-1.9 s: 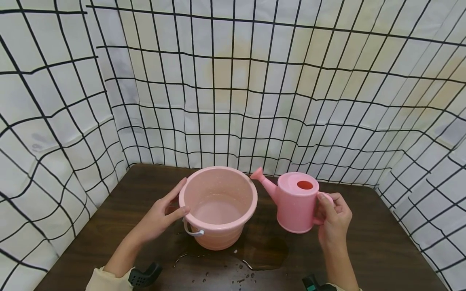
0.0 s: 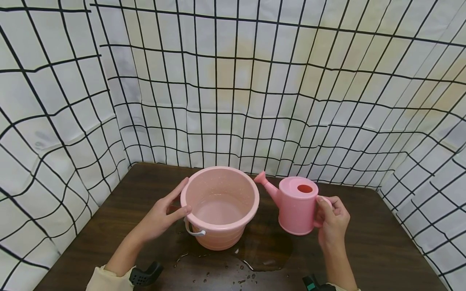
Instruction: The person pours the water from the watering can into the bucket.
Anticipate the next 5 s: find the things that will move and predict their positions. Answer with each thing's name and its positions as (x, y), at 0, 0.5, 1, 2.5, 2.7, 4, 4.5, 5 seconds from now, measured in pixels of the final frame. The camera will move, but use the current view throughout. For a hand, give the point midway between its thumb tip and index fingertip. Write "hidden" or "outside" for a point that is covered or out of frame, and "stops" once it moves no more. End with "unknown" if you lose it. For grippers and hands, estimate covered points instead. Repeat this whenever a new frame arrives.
right hand: (310, 199) (309, 199) (307, 200) (307, 204) (307, 205) (305, 207) stops

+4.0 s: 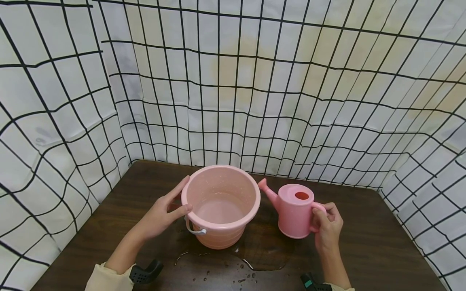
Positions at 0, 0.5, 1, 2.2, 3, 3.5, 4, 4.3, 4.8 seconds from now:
pink watering can: (295, 212) (294, 213) (293, 214) (290, 215) (291, 217) (292, 219) stops
right hand: (307, 207) (306, 208) (305, 209) (300, 208) (301, 215) (302, 217) (303, 217) (306, 218) (310, 220)

